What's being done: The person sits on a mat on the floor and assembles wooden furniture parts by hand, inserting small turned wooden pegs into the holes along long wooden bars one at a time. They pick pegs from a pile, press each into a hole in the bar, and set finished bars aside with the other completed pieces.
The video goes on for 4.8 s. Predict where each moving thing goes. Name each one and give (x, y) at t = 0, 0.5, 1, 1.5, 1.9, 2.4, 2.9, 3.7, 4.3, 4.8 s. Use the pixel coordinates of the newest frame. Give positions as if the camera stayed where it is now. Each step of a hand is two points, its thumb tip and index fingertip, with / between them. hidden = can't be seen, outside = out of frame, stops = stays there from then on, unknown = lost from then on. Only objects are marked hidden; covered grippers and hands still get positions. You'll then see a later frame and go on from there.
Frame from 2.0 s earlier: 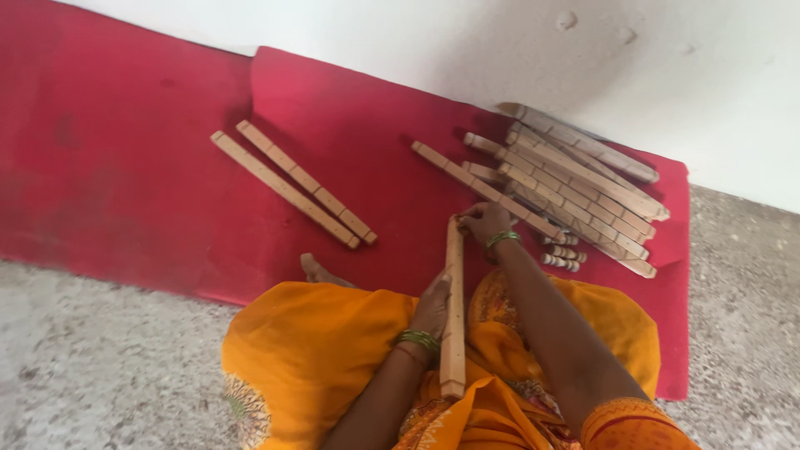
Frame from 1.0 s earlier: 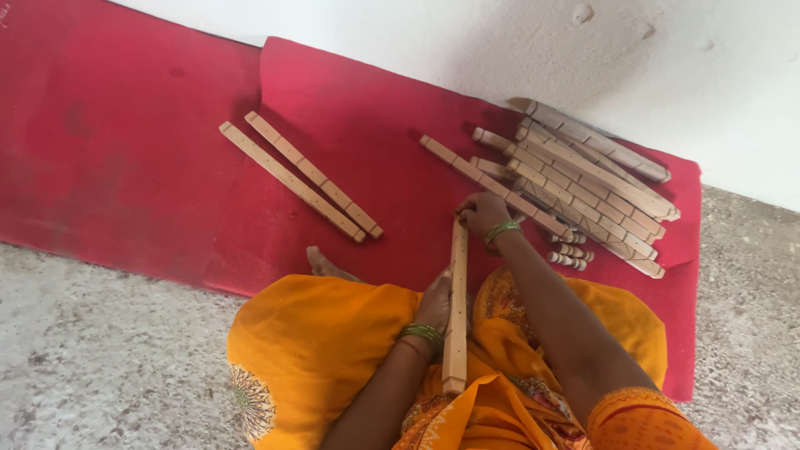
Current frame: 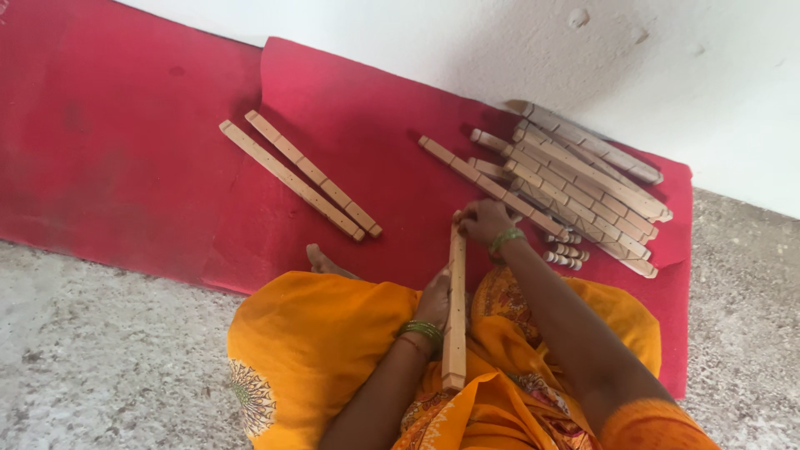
long grooved wooden bar: (456, 300) (456, 306) (458, 300) (460, 308) (458, 301) (455, 308) (437, 290) (433, 273) (451, 291) (452, 285)
small brown piece of sandpaper: (459, 220) (455, 259) (456, 255) (459, 228) (456, 263) (459, 225) (489, 200) (434, 246) (453, 225) (452, 262)
left hand: (445, 269)/(458, 258) (446, 271)/(465, 268) (448, 270)/(462, 259) (448, 274)/(460, 265) (449, 263)/(467, 259) (444, 275)/(458, 266) (454, 296)/(425, 274) (425, 269)/(437, 275) (441, 280)/(455, 287) (444, 272)/(457, 272)
right hand: (455, 220)/(449, 217) (454, 252)/(448, 255) (456, 249)/(450, 256) (459, 232)/(452, 228) (462, 261)/(453, 260) (457, 229)/(451, 226) (489, 189)/(484, 185) (435, 248)/(435, 244) (452, 227)/(449, 223) (455, 262)/(452, 260)

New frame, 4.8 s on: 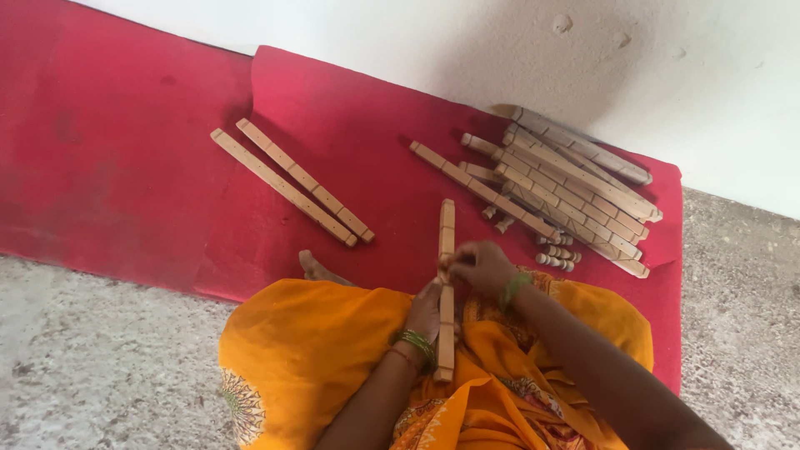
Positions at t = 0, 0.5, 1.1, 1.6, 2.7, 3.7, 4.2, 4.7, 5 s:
long grooved wooden bar: (446, 290) (449, 298) (438, 278) (431, 278) (450, 287) (440, 275) (437, 275) (445, 286) (451, 292)
small brown piece of sandpaper: (445, 267) (450, 211) (443, 245) (434, 255) (448, 258) (449, 235) (460, 227) (446, 255) (454, 225)
left hand: (438, 277)/(452, 278) (441, 284)/(454, 285) (431, 269)/(438, 261) (439, 284)/(428, 259) (459, 292)/(440, 264) (438, 274)/(433, 251) (442, 294)/(429, 256) (455, 297)/(431, 266) (461, 306)/(436, 272)
right hand: (448, 267)/(445, 265) (448, 209)/(448, 206) (447, 247)/(443, 241) (437, 257)/(434, 254) (448, 257)/(445, 256) (451, 237)/(447, 232) (457, 218)/(454, 215) (446, 250)/(443, 248) (455, 220)/(453, 219)

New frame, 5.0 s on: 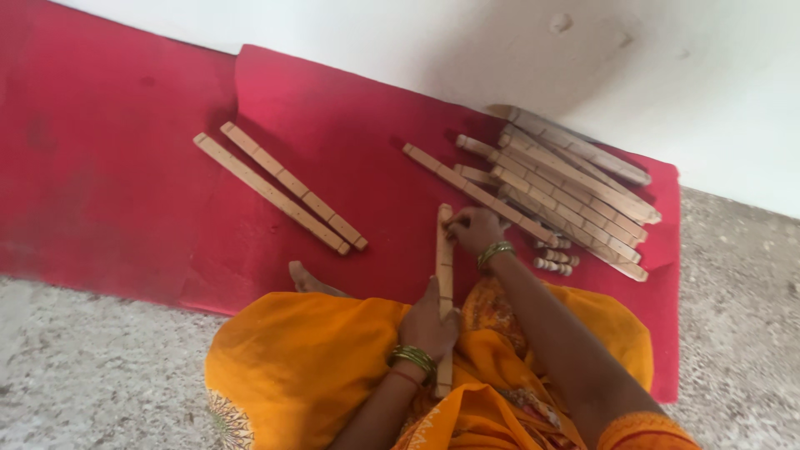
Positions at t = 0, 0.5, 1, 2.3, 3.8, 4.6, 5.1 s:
long grooved wooden bar: (445, 296) (445, 295) (443, 301) (432, 286) (266, 179) stops
long grooved wooden bar: (481, 195) (481, 195) (481, 195) (481, 195) (475, 194) (452, 207) (443, 207)
small brown piece of sandpaper: (448, 226) (444, 253) (439, 220) (431, 255) (478, 216) (452, 227) (446, 221)
left hand: (456, 310)/(429, 275) (457, 307)/(429, 272) (452, 305)/(427, 275) (444, 288)/(426, 257) (374, 196)/(348, 160) (392, 215)/(371, 192) (387, 211)/(361, 194)
right hand: (448, 221)/(446, 220) (445, 251)/(440, 252) (436, 216)/(434, 215) (438, 255)/(433, 253) (477, 217)/(476, 212) (455, 223)/(451, 226) (448, 221)/(445, 222)

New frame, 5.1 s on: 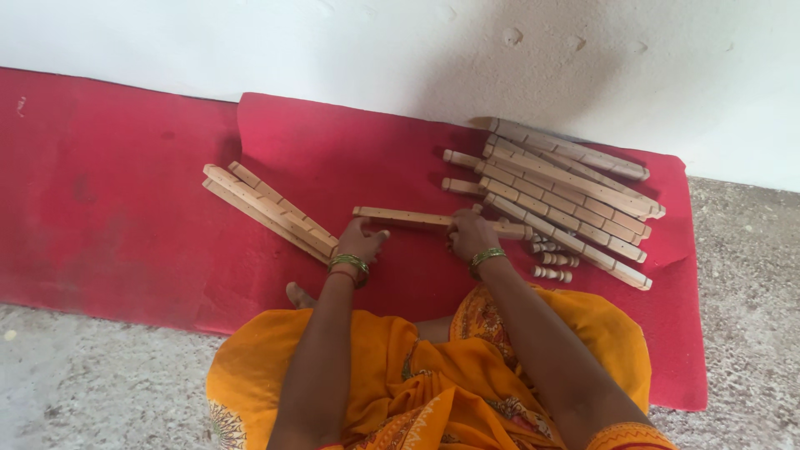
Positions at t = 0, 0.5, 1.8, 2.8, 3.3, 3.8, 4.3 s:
long grooved wooden bar: (442, 221) (375, 208) (374, 229) (369, 225) stops
small brown piece of sandpaper: (451, 235) (426, 223) stops
left hand: (390, 230)/(367, 216) (340, 194)/(328, 172) (356, 219)/(355, 219) (357, 205)/(357, 204) (341, 199)/(340, 197) stops
right hand: (452, 235)/(451, 236) (432, 214)/(427, 211) (428, 220)/(426, 206) (433, 221)/(425, 217) (421, 229)/(415, 222) (433, 224)/(426, 212) (432, 223)/(422, 221)

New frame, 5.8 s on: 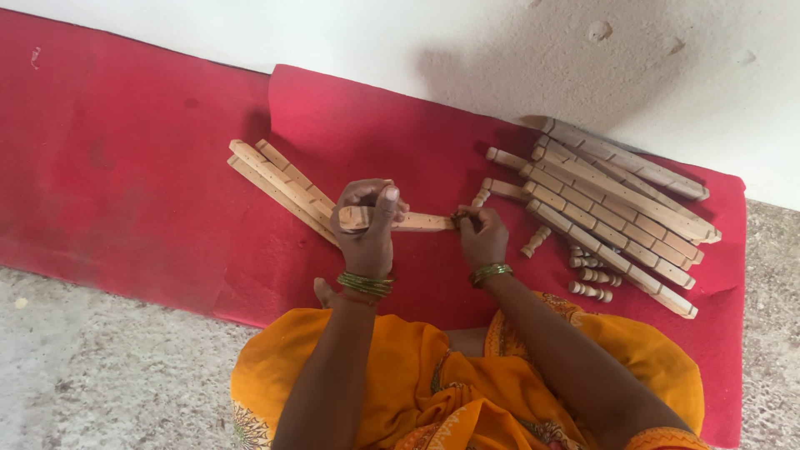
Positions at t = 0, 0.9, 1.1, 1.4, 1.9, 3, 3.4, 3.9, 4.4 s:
long grooved wooden bar: (408, 221) (401, 217) (408, 221) (410, 221) (408, 223) (403, 222) (396, 226) (391, 227) (398, 225)
small brown piece of sandpaper: (460, 219) (458, 224) (459, 221) (459, 223) (456, 223) (469, 223) (443, 227) (397, 225) (460, 226)
left hand: (389, 190)/(386, 188) (378, 184)/(375, 181) (394, 192)/(392, 188) (398, 194)/(395, 190) (395, 194)/(391, 190) (334, 200)/(376, 192) (325, 207)/(368, 197) (342, 211)/(385, 199) (340, 206)/(376, 196)
right hand: (466, 217)/(463, 209) (464, 225)/(455, 220) (463, 223)/(457, 218) (465, 219)/(461, 216) (457, 224)/(456, 218) (468, 222)/(466, 214) (446, 228)/(445, 222) (407, 229)/(403, 219) (461, 225)/(458, 218)

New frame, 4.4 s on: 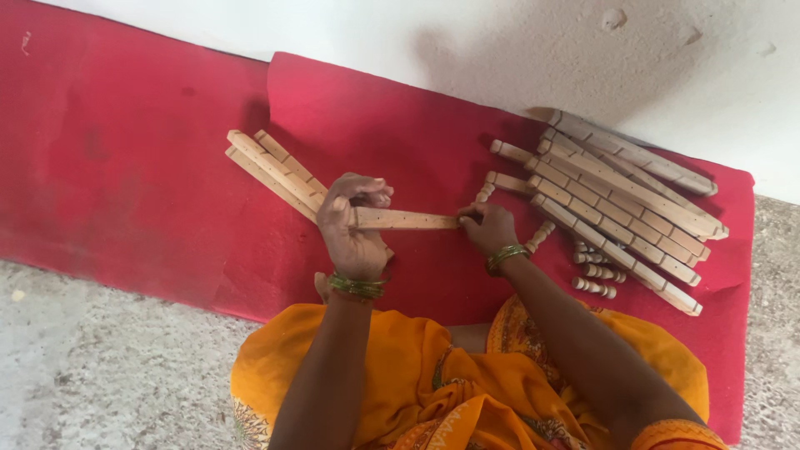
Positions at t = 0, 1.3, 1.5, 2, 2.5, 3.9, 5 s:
long grooved wooden bar: (400, 219) (407, 242) (408, 233) (410, 231) (406, 227) (408, 220) (412, 239)
small brown piece of sandpaper: (462, 219) (417, 235) (445, 224) (430, 222) (437, 221) (471, 216) (449, 230)
left hand: (341, 200)/(378, 189) (390, 231)/(421, 194) (372, 218)/(402, 188) (369, 219)/(405, 175) (346, 211)/(381, 163) (379, 199)/(401, 179) (356, 220)/(384, 249)
right hand: (463, 218)/(460, 211) (426, 239)/(421, 229) (449, 219)/(442, 211) (435, 214)/(428, 209) (443, 220)/(437, 216) (477, 212)/(475, 206) (456, 225)/(447, 222)

